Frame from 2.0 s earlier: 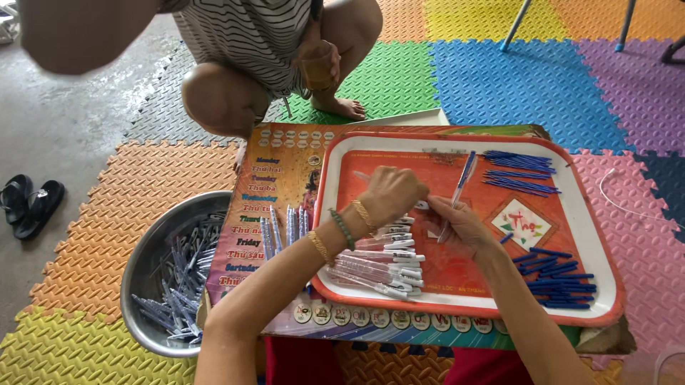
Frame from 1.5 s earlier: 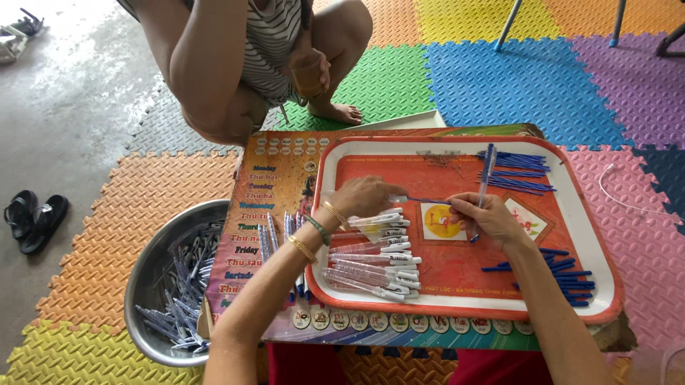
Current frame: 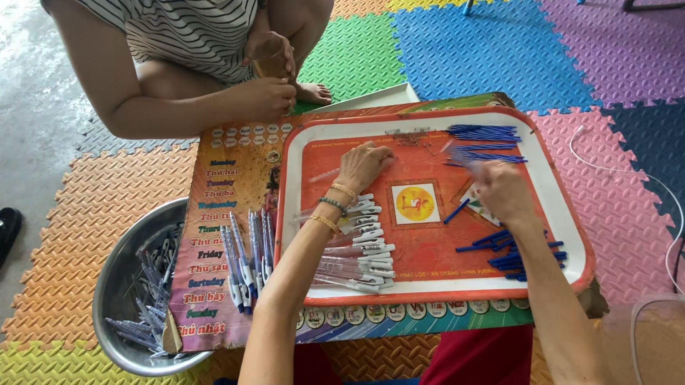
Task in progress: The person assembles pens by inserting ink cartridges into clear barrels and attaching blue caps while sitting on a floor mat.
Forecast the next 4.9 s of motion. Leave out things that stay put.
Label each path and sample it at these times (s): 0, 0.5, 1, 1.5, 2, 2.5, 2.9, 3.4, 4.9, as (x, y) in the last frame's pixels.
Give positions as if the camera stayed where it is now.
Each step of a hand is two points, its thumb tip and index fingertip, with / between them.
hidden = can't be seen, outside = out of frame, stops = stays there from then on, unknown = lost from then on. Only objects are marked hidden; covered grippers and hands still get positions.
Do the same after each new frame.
clear pen with blue end: (476, 171) (468, 234) (532, 364) outside outside (446, 382) (443, 381) (449, 354) (435, 312)
clear pen barrel with white grip: (337, 171) (328, 208) stops
clear pen with white grip: (231, 267) (231, 267) (231, 267) (224, 261) (227, 265) (231, 267) (226, 263) (256, 343) (327, 316)
left hand: (389, 159)/(390, 155) (376, 206)/(374, 196) (270, 282)/(251, 249) (251, 281)/(239, 275) (253, 294)/(229, 278) (237, 293)/(223, 277) (227, 290)/(224, 284) (283, 335)/(288, 310) (326, 292)/(350, 277)
right hand: (476, 181)/(476, 173) (488, 235)/(482, 226) (500, 316)/(493, 299) (427, 367)/(415, 365) (423, 364)/(415, 364) (423, 361)/(415, 361) (421, 360)/(413, 363) (410, 343)/(393, 332) (375, 312)/(374, 304)

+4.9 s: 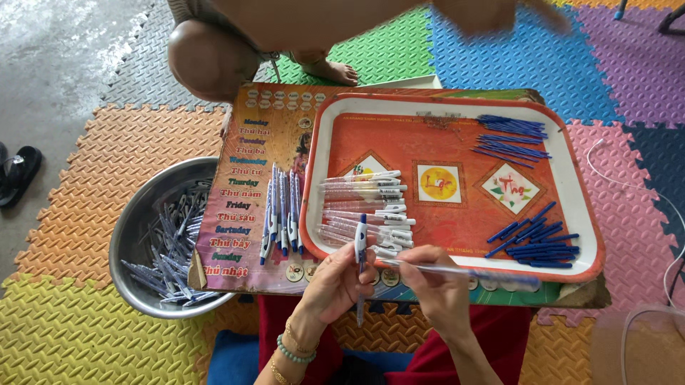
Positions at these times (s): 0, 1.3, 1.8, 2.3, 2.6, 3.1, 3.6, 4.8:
clear pen with blue end: (460, 273) (449, 310) (443, 235) (462, 210) (498, 196) (553, 197) (547, 209) (438, 216)
clear pen with white grip: (361, 262) (369, 266) (373, 287) (382, 292) (381, 292) (375, 291) (365, 276) (369, 225)
blue plastic pen plunger: (363, 219) (378, 224) (401, 249) (416, 247) (446, 228) (522, 236) hidden hidden
left hand: (353, 249)/(375, 239) (367, 256)/(381, 251) (381, 268)/(400, 250) (389, 272)/(409, 252) (393, 267)/(412, 256) (385, 258)/(402, 246) (392, 240)/(402, 237) (409, 236)/(405, 219)
right hand: (402, 267)/(402, 261) (394, 281)/(391, 281) (404, 251)/(388, 246) (428, 224)/(418, 239) (464, 204)/(454, 208) (542, 211)/(544, 220) (505, 214)/(491, 212) (413, 221)/(404, 216)

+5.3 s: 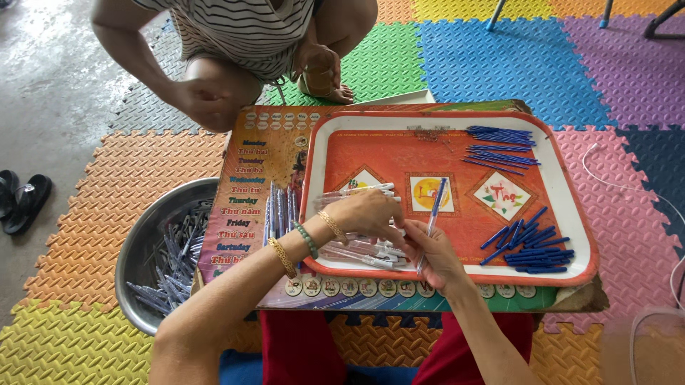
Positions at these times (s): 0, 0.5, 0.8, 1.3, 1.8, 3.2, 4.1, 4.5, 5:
clear pen with blue end: (431, 222) (456, 220) (470, 214) (482, 213) (492, 209) (455, 183) (456, 198) (459, 197) (469, 203)
clear pen with white grip: (364, 237) (369, 230) (364, 223) (359, 224) (361, 209) (351, 194) hidden hidden hidden
clear pen with white grip: hidden hidden hidden hidden hidden hidden (267, 235) (267, 235) (272, 275)
left hand: (404, 246)/(401, 231) (388, 235)/(396, 225) (378, 237)/(384, 223) (360, 246)/(363, 223) (383, 221)/(373, 220) (368, 194)/(369, 185) (250, 257)/(272, 242) (258, 260)/(271, 261) (266, 283)/(275, 270)
right hand: (410, 228)/(400, 227) (428, 219)/(422, 213) (440, 212)/(434, 209) (450, 209)/(443, 208) (456, 203)/(452, 203) (443, 190)/(440, 193) (450, 203)/(451, 192) (450, 203)/(452, 192) (456, 204)/(448, 199)

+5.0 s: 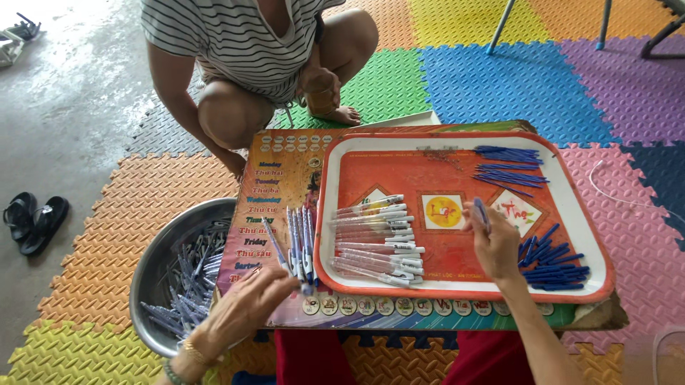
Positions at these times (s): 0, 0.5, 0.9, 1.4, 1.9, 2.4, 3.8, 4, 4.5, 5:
clear pen with blue end: (483, 215) (478, 243) (465, 233) (460, 246) (458, 250) (483, 260) (526, 196) (530, 201) (511, 215) (450, 195)
clear pen with white grip: (294, 284) (368, 231) (380, 239) (384, 244) (386, 245) (382, 243) (391, 262) stops
blue plastic pen plunger: hidden (375, 187) (396, 204) (398, 205) (396, 206) (392, 208) (465, 213) (489, 231) (502, 251) hidden
left hand: (287, 294)/(296, 280) (369, 211)/(379, 206) (381, 215)/(400, 213) (384, 219)/(401, 228) (387, 227)/(404, 226) (386, 230)/(398, 229) (398, 252)/(412, 237) stops
right hand: (470, 215)/(461, 211) (426, 228)/(420, 235) (415, 226)/(421, 226) (401, 239)/(412, 240) (399, 242)/(407, 243) (419, 243)/(417, 252) (487, 199)/(487, 205) (497, 215)/(503, 224) (489, 230)/(492, 244) (430, 211)/(425, 220)

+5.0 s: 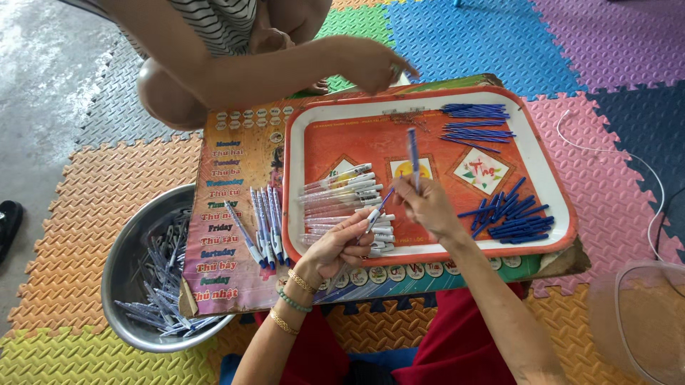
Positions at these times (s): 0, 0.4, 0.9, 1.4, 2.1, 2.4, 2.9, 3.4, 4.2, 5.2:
clear pen with blue end: (414, 163) (451, 144) (522, 130) (461, 146) (404, 182) (404, 182) (415, 176) (386, 135) (418, 175) (396, 214)
clear pen with white grip: (359, 237) (359, 237) (358, 237) (354, 244) (348, 197) (337, 191) (332, 183) (330, 188) hidden hidden
thin blue ink refill: (386, 199) (401, 187) (462, 150) (467, 154) (475, 161) stops
clear pen with white grip: (247, 234) (247, 234) (247, 234) (247, 234) (247, 234) (247, 234) (247, 234) (247, 234) (234, 238) (339, 273)
blue plastic pen plunger: hidden hidden hidden hidden hidden hidden hidden hidden (245, 275) (317, 219)
left hand: (365, 223)/(378, 209) (367, 225)/(379, 211) (364, 221)/(375, 209) (365, 220)/(377, 208) (383, 207)/(380, 198) (373, 212)/(370, 210) (347, 187)/(356, 183) (346, 204)/(354, 193) (241, 229)/(229, 218) (344, 259)/(356, 247)
right hand: (395, 181)/(391, 191) (426, 154)/(420, 170) (494, 136)/(486, 141) (435, 164)/(424, 169) (382, 188)/(371, 193) (385, 190)/(374, 195) (395, 187)/(386, 187) (395, 148)/(391, 147) (420, 179)/(415, 169) (370, 228)/(359, 233)

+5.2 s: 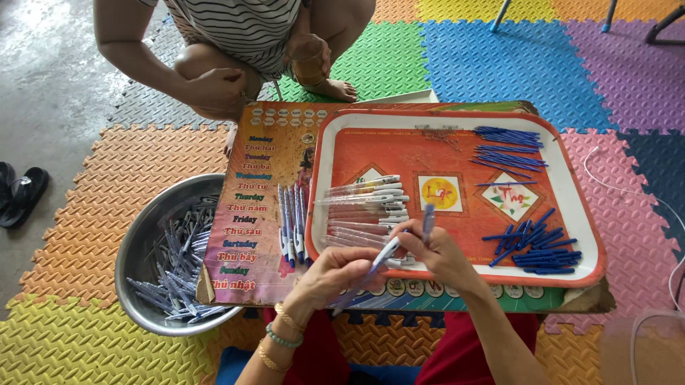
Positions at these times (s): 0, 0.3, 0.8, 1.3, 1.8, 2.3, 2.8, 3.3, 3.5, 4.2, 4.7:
clear pen with blue end: (427, 225) (465, 226) (431, 242) (432, 242) (400, 309) (428, 182) (417, 187) (429, 166) (451, 163) (511, 203) (421, 206)
clear pen with white grip: (368, 275) (363, 240) (364, 240) (365, 239) (365, 232) (372, 241) (369, 242) (366, 246) (362, 248) (361, 260) (375, 231)
blue plastic pen plunger: (344, 221) (377, 202) (375, 201) (373, 203) (371, 197) (390, 209) (391, 212) (398, 201) (416, 198) (509, 244) hidden
left hand: (369, 263)/(382, 252) (362, 237)/(375, 225) (360, 231)/(372, 225) (365, 234)/(373, 225) (364, 231)/(372, 223) (371, 233)/(383, 211) (372, 232)/(386, 211) (370, 235)/(385, 214) (369, 236)/(383, 215) (367, 231)/(378, 219) (396, 226)/(397, 219)
right hand: (400, 236)/(388, 239) (426, 213)/(414, 227) (385, 235)/(388, 234) (382, 236)/(387, 236) (368, 257)/(366, 255) (397, 202)/(387, 193) (389, 203)/(384, 209) (411, 173)/(407, 187) (433, 172)/(427, 184) (503, 213)/(510, 208) (401, 202)/(383, 209)

